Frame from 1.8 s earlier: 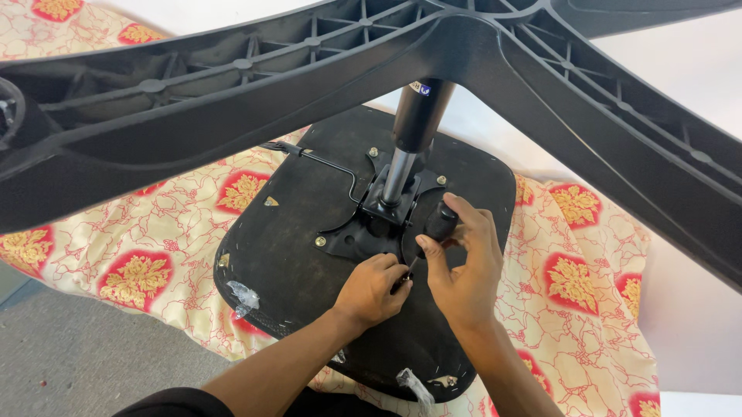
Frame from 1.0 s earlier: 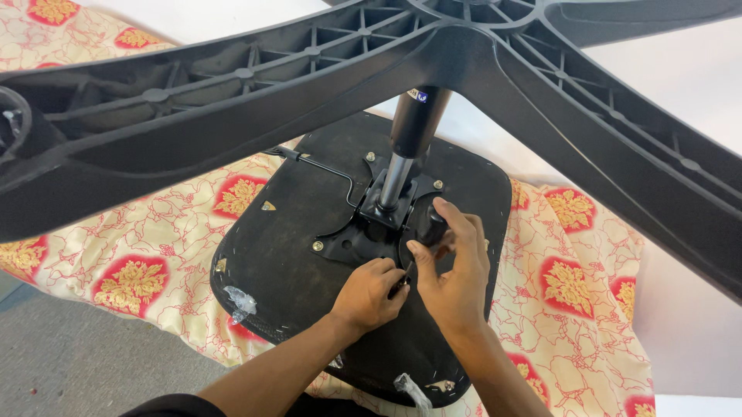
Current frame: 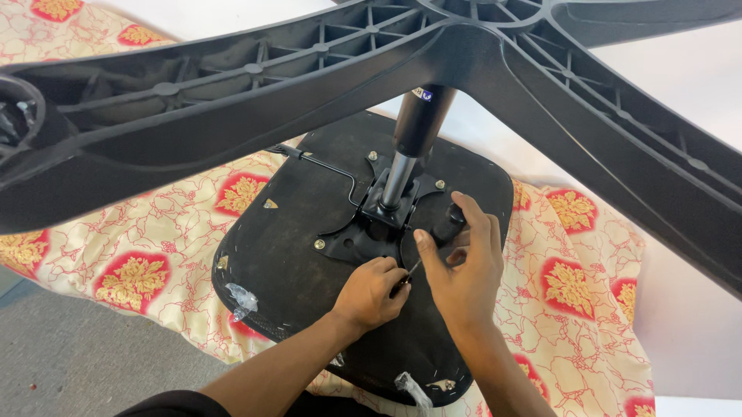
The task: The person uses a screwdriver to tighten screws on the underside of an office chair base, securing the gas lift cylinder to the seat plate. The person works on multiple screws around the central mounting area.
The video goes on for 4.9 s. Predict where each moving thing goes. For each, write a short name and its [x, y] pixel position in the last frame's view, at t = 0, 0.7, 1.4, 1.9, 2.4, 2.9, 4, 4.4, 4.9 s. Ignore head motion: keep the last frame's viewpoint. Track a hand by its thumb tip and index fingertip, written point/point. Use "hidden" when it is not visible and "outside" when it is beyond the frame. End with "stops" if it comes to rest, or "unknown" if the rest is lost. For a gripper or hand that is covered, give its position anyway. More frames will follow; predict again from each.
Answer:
right hand: [422, 234]/[457, 195] [425, 235]/[456, 200] [433, 239]/[471, 205] [433, 237]/[456, 196] [437, 238]/[467, 200] [419, 239]/[450, 205] [430, 231]/[466, 191] [422, 232]/[450, 196] [429, 233]/[454, 194]

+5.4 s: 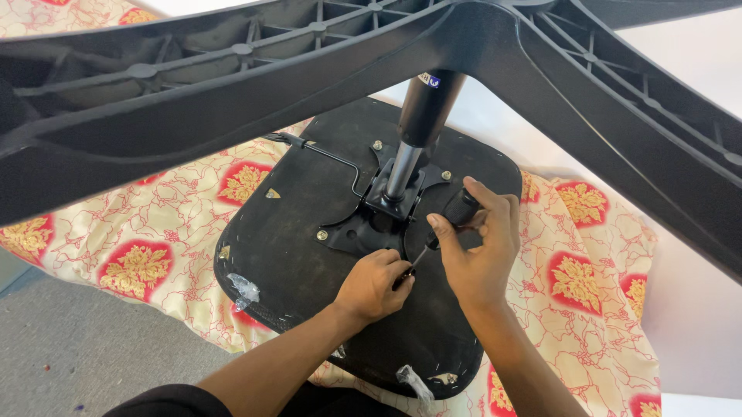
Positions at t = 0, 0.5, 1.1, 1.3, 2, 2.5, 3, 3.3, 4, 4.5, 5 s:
right hand: [432, 215]/[469, 182] [432, 220]/[448, 182] [436, 218]/[461, 180] [436, 222]/[456, 181] [432, 219]/[477, 187] [437, 227]/[471, 190] [434, 223]/[464, 189] [433, 217]/[463, 185] [425, 216]/[456, 185] [443, 223]/[478, 192] [447, 224]/[468, 190]

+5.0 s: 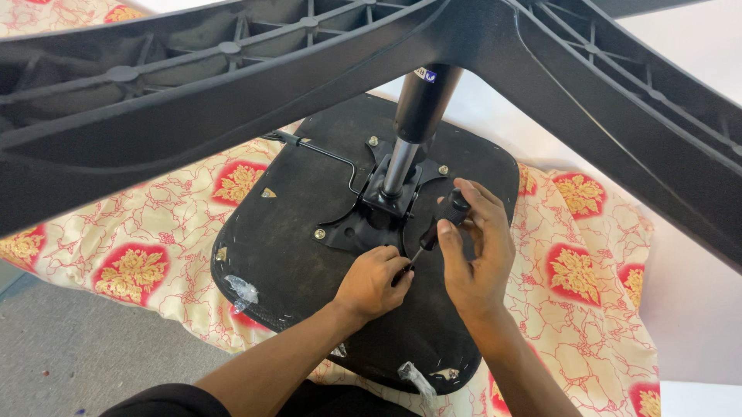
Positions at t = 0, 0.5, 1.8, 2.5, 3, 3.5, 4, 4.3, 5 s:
black-handled screwdriver: [441, 222] [455, 225] [452, 220] [451, 221] [457, 225] [445, 220] [441, 221] [444, 221] [437, 219]
right hand: [445, 222]/[466, 188] [443, 217]/[481, 194] [446, 216]/[471, 180] [438, 217]/[471, 187] [441, 216]/[481, 190] [437, 217]/[462, 183] [422, 212]/[457, 187] [433, 221]/[472, 182] [418, 223]/[447, 177]

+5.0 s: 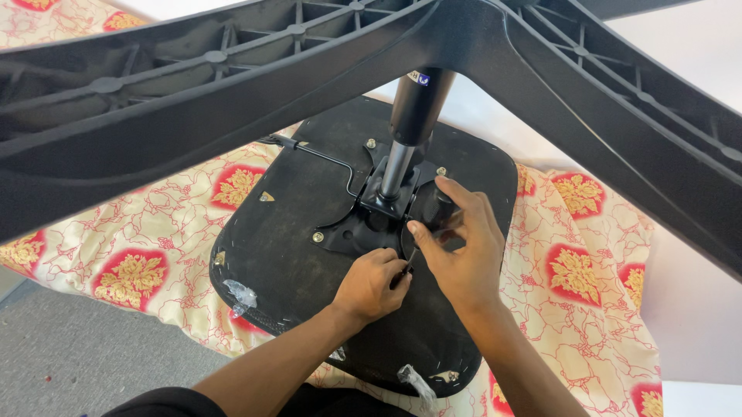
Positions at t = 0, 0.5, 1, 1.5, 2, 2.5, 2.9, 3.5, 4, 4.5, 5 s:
black-handled screwdriver: [431, 220] [432, 220] [436, 223] [448, 228] [432, 218] [440, 220] [441, 219] [441, 217] [451, 222] [449, 222] [450, 233]
right hand: [413, 224]/[441, 178] [414, 226]/[441, 186] [429, 231]/[452, 186] [430, 222]/[464, 184] [422, 219]/[441, 179] [440, 227]/[458, 181] [432, 220]/[463, 182] [438, 214]/[463, 188] [437, 206]/[460, 180] [434, 218]/[464, 184] [432, 220]/[461, 188]

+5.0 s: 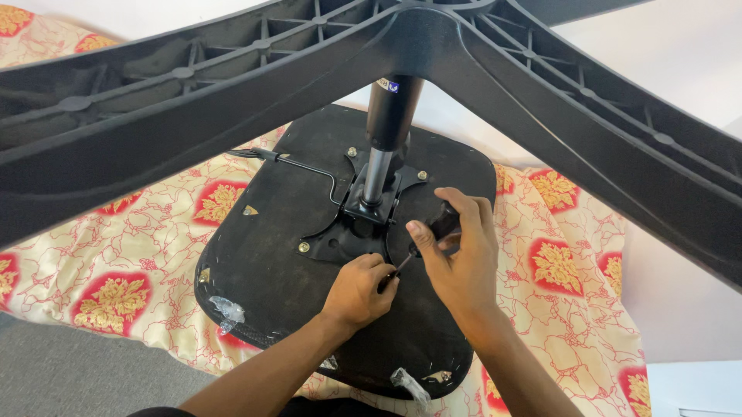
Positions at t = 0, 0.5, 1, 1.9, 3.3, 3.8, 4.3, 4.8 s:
black-handled screwdriver: [431, 233] [426, 223] [421, 221] [422, 220] [414, 226] [420, 223] [412, 225] [420, 227]
right hand: [413, 221]/[439, 188] [410, 220]/[437, 185] [419, 220]/[434, 183] [414, 223]/[432, 184] [397, 223]/[422, 189] [412, 228]/[431, 190] [403, 228]/[411, 191] [399, 221]/[429, 188]

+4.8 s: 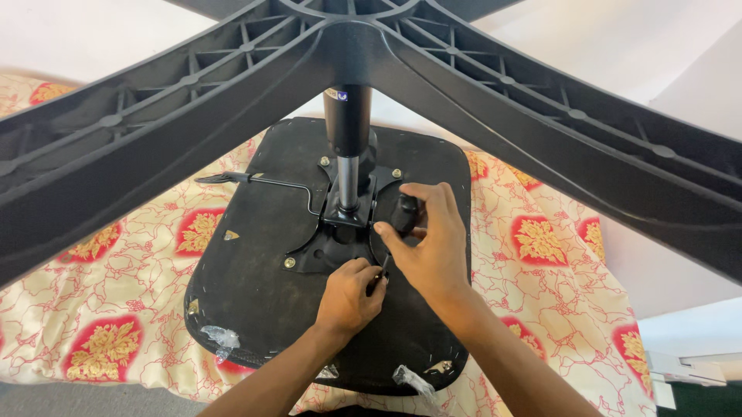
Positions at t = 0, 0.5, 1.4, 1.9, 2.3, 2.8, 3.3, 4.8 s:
right hand: [378, 224]/[402, 188] [395, 232]/[388, 186] [392, 237]/[385, 187] [393, 232]/[404, 184] [392, 239]/[396, 192] [392, 237]/[397, 195] [378, 237]/[391, 201] [386, 244]/[388, 213]

